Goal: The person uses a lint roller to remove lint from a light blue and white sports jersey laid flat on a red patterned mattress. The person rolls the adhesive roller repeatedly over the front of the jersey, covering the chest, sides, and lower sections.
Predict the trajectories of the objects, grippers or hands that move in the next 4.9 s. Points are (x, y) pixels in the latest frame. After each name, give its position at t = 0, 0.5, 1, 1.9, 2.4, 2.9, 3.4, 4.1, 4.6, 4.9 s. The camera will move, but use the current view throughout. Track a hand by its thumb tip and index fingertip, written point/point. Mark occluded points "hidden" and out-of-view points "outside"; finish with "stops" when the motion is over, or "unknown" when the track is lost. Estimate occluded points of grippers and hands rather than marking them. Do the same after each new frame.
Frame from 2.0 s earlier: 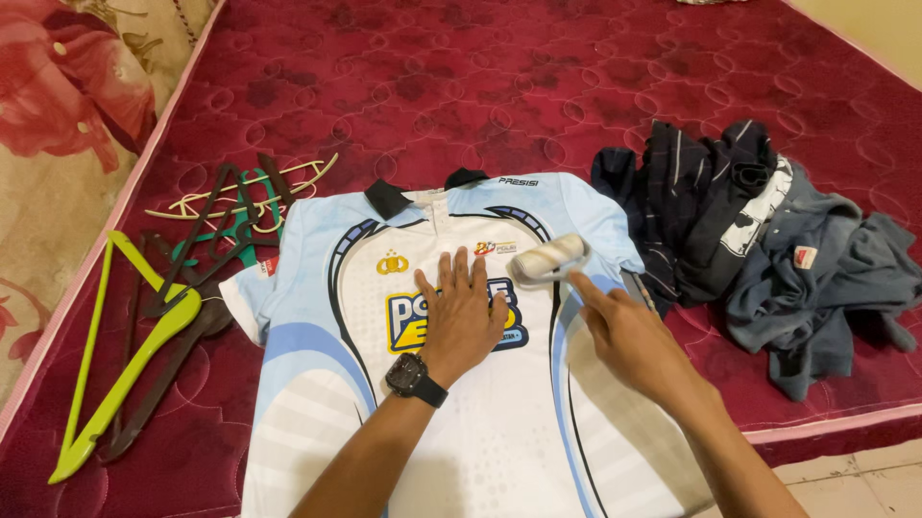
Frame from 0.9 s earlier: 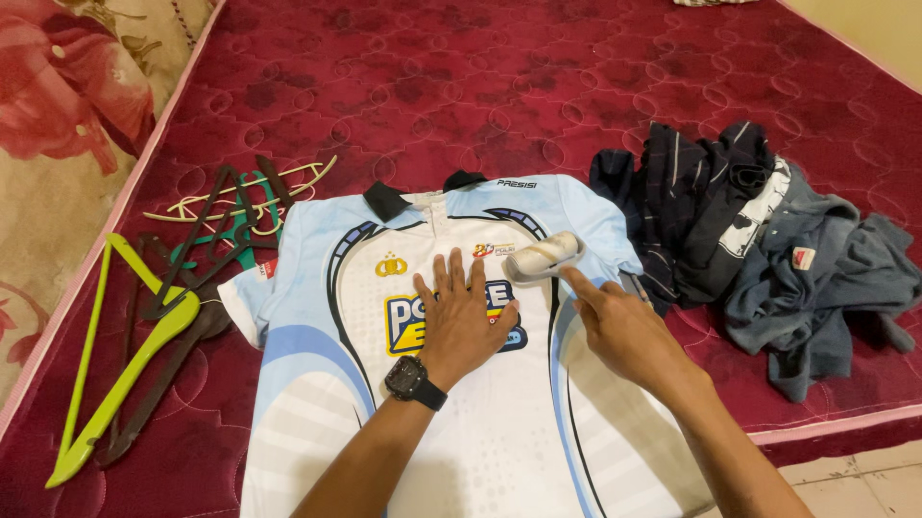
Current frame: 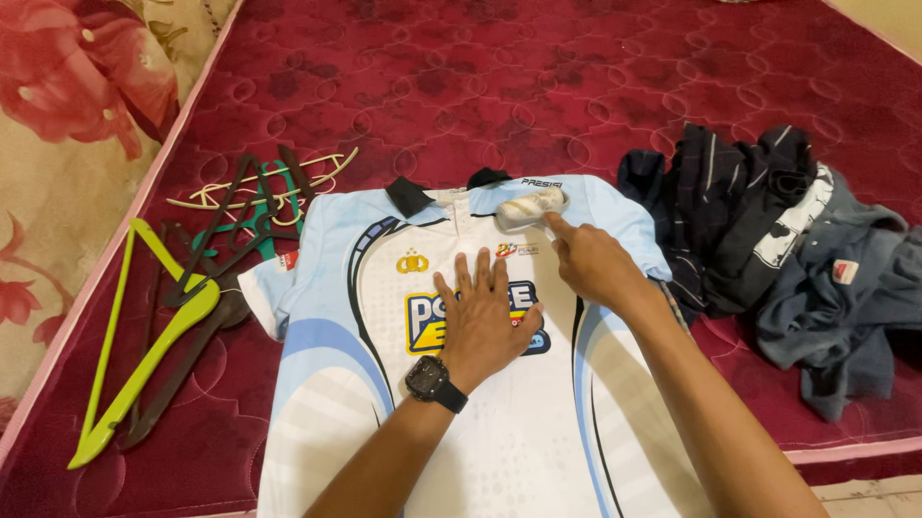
white lint roller with grey handle: (530, 210) (518, 190) (535, 245) (503, 214) (510, 223) (526, 247) (503, 212) (501, 212) (524, 246) (513, 233)
left hand: (536, 311)/(495, 260) (536, 311)/(495, 258) (537, 310)/(488, 248) (539, 310)/(484, 256) (540, 313)/(480, 257) (538, 309)/(478, 269) (540, 309)/(476, 266) (540, 310)/(477, 270) (540, 309)/(472, 251) (539, 312)/(470, 258)
right hand: (559, 246)/(551, 213) (547, 223)/(536, 195) (582, 287)/(566, 250) (535, 249)/(520, 217) (541, 263)/(530, 231) (560, 294)/(560, 261) (533, 241)/(526, 214) (526, 245)/(524, 220) (553, 284)/(548, 256) (539, 263)/(541, 251)

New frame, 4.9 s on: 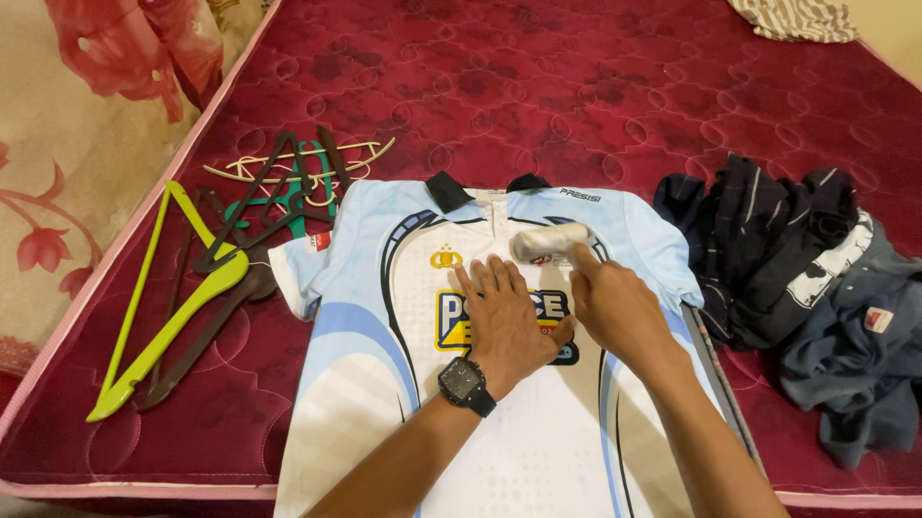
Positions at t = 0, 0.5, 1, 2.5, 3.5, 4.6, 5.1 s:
white lint roller with grey handle: (552, 240) (539, 211) (556, 248) (561, 257) (546, 235) (587, 327) (568, 310)
left hand: (568, 322)/(504, 260) (554, 305)/(504, 262) (520, 308)/(506, 263) (525, 298)/(505, 268) (504, 303)/(498, 275) (507, 289)/(499, 271) (505, 304)/(499, 274)
right hand: (576, 273)/(577, 261) (556, 245)/(558, 222) (575, 297)/(576, 259) (585, 313)/(584, 270) (571, 279)/(570, 246) (618, 402)/(614, 344) (598, 374)/(594, 324)

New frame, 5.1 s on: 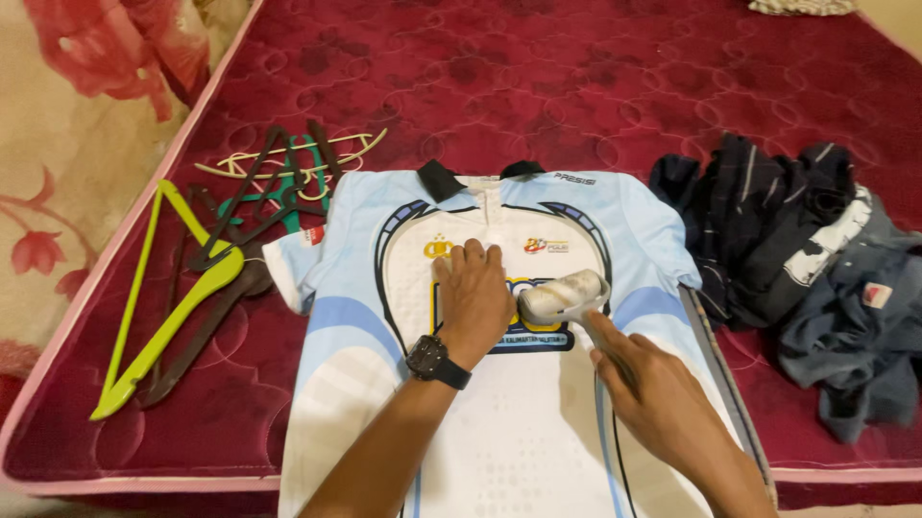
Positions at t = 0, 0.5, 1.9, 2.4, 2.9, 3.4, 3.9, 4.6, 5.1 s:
white lint roller with grey handle: (562, 295) (540, 256) (571, 316) (554, 280) (591, 325) (609, 342) (588, 296) (634, 352) (615, 304)
left hand: (501, 291)/(494, 262) (492, 286)/(496, 261) (518, 275)/(497, 258) (506, 272)/(497, 263) (558, 305)/(552, 267) (561, 317)/(562, 276) (529, 316)/(556, 272) (564, 323)/(558, 274) (570, 340)/(552, 266)
right hand: (594, 357)/(589, 308) (568, 309)/(565, 267) (608, 387)/(600, 329) (601, 341)/(587, 290) (648, 394)/(632, 337) (672, 412)/(657, 354) (651, 358)/(628, 302) (709, 422)/(688, 359) (684, 362)/(659, 312)

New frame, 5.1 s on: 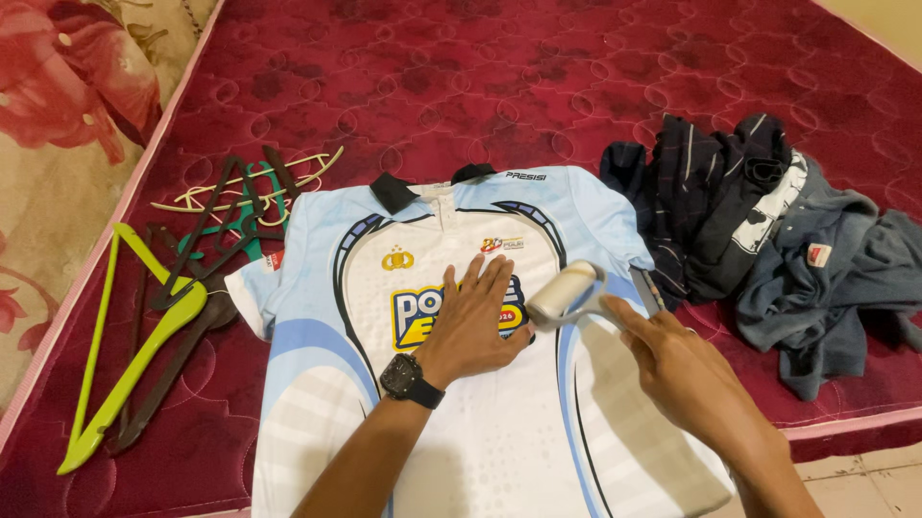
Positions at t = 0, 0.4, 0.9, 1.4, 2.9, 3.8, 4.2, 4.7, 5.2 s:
white lint roller with grey handle: (563, 292) (543, 251) (575, 276) (616, 316) (671, 365) (636, 348) (671, 393) (629, 336) (638, 339)
left hand: (527, 331)/(504, 261) (532, 335)/(498, 254) (535, 339)/(502, 257) (544, 357)/(507, 267) (606, 466)/(542, 357) (607, 457)/(544, 358) (611, 475)/(540, 358) (613, 483)/(542, 357) (613, 483)/(543, 356)
right hand: (632, 340)/(605, 294) (600, 295)/(581, 255) (638, 327)/(618, 285) (683, 369)/(665, 319) (751, 432)/(727, 373) (698, 415)/(683, 363) (743, 463)/(726, 405) (683, 388)/(669, 344) (696, 399)/(681, 352)

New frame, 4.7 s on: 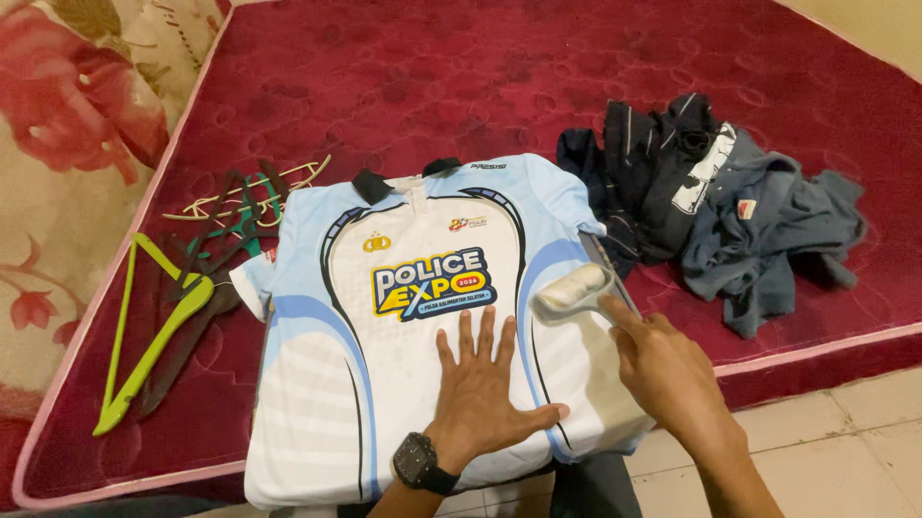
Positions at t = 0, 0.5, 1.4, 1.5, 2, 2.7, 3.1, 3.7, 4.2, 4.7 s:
white lint roller with grey handle: (572, 292) (583, 295) (601, 325) (577, 305) (569, 308) (619, 365) (582, 323) (638, 381) (554, 314) (565, 334)
right hand: (618, 331)/(606, 296) (633, 342)/(620, 303) (663, 377)/(652, 331) (627, 351)/(617, 313) (618, 361)/(606, 320) (674, 421)/(660, 368) (631, 378)/(624, 336) (713, 454)/(690, 397) (601, 370)/(589, 327) (614, 397)/(602, 341)

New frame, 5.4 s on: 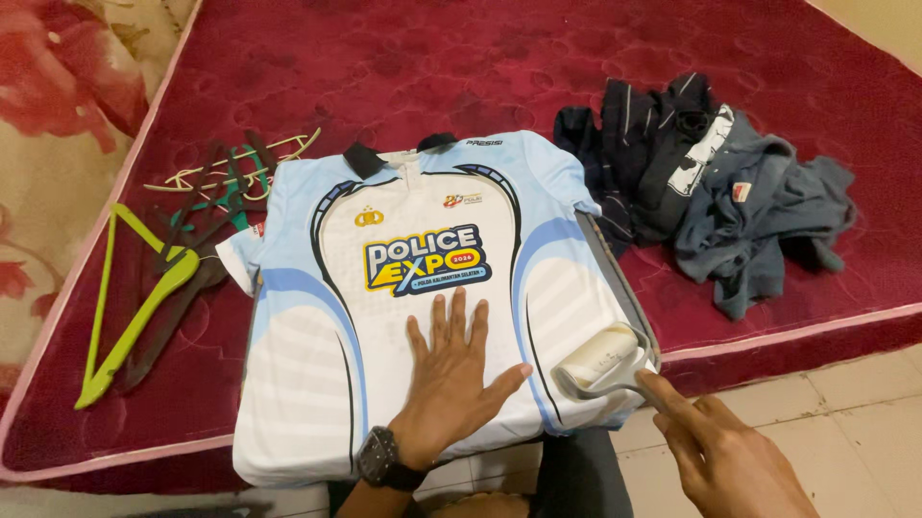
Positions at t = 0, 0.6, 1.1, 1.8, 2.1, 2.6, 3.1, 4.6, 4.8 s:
white lint roller with grey handle: (601, 358) (528, 283) (515, 276) (587, 369) (563, 343) (486, 275) (516, 330) (484, 283) (472, 264)
left hand: (530, 369)/(477, 300) (518, 390)/(458, 315) (516, 388)/(456, 315) (497, 371)/(451, 316) (476, 384)/(431, 321) (474, 389)/(421, 330) (460, 377)/(418, 329) (479, 392)/(425, 330) (481, 391)/(425, 329)
right hand: (658, 423)/(645, 366) (568, 330)/(559, 293) (552, 322)/(547, 286) (648, 434)/(626, 381) (606, 406)/(598, 349) (521, 325)/(515, 284) (557, 387)/(547, 334) (512, 319)/(508, 290) (497, 295)/(495, 277)

